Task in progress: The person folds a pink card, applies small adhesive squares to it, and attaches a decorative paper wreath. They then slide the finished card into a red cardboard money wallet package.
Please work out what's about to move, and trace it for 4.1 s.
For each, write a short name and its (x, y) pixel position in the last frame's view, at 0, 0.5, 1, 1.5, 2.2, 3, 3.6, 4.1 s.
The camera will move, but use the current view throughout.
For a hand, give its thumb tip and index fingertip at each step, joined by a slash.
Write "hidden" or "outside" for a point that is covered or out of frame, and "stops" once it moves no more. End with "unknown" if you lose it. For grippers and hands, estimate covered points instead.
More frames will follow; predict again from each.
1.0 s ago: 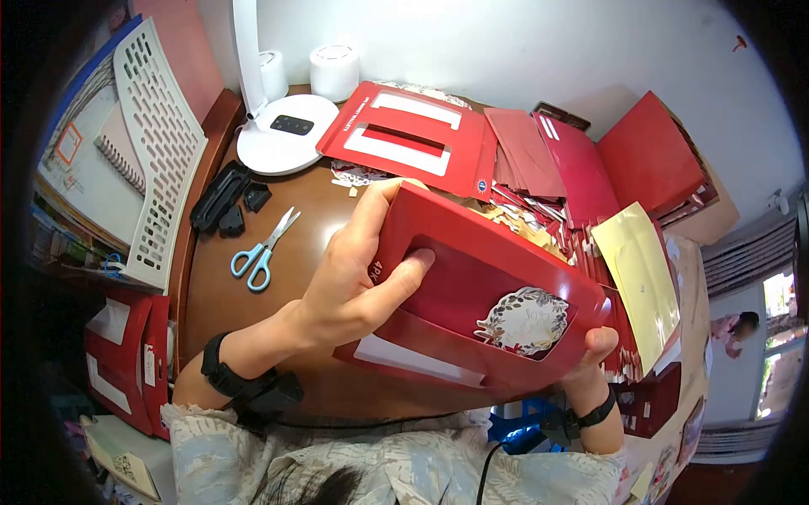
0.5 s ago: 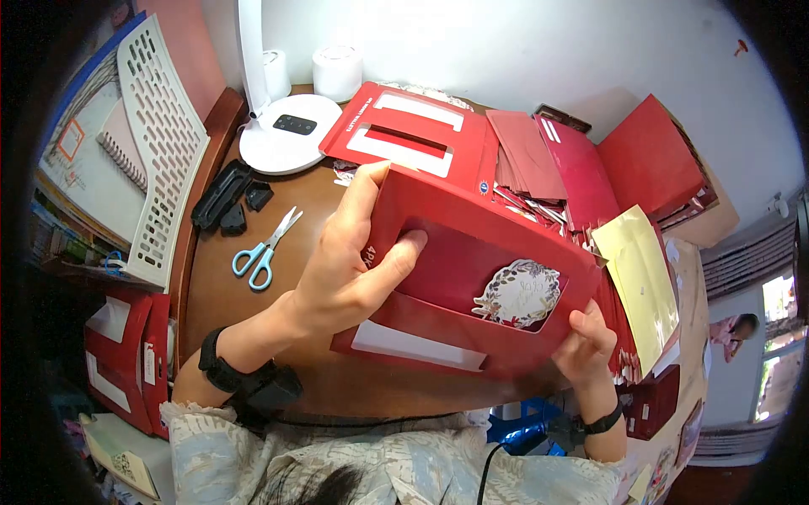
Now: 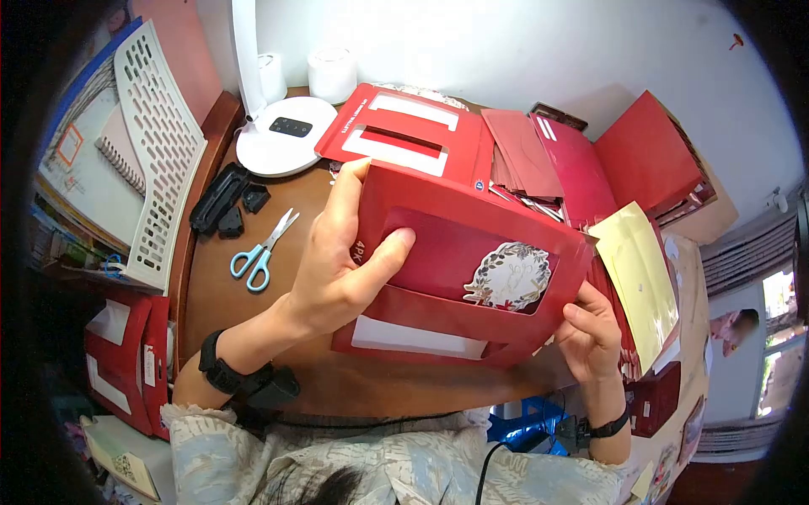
red cardboard money wallet package: (458, 271) (454, 231) (506, 223) (490, 212) (480, 220) (479, 231) (473, 270) (463, 275)
left hand: (401, 238)/(392, 163) (346, 172)/(336, 136) (389, 245)/(404, 152) (395, 237)/(409, 179) (385, 274)/(403, 232) (349, 259)/(358, 161) (355, 266)/(371, 234) (366, 286)/(395, 253)
right hand: (568, 312)/(542, 275) (554, 318)/(556, 271) (589, 317)/(604, 276) (554, 292)/(564, 262) (558, 292)/(564, 266) (540, 311)/(548, 296) (519, 357)/(527, 316) (525, 349)/(537, 308)

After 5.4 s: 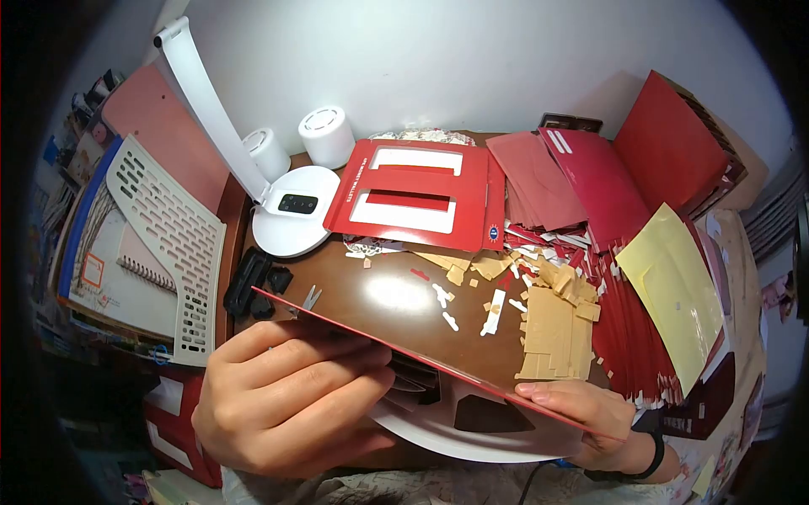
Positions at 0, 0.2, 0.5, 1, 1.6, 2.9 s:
red cardboard money wallet package: (442, 381) (443, 383) (443, 383) (443, 386) (450, 333) (308, 304)
left hand: (377, 422)/(366, 377) (378, 427)/(366, 381) (377, 432)/(368, 378) (378, 423)/(373, 373) (301, 394)/(284, 182) (233, 235)/(223, 208)
right hand: (522, 433)/(530, 393) (525, 430)/(531, 392) (528, 427)/(532, 390) (530, 428)/(531, 393) (523, 413)/(515, 392) (381, 334)/(373, 323)

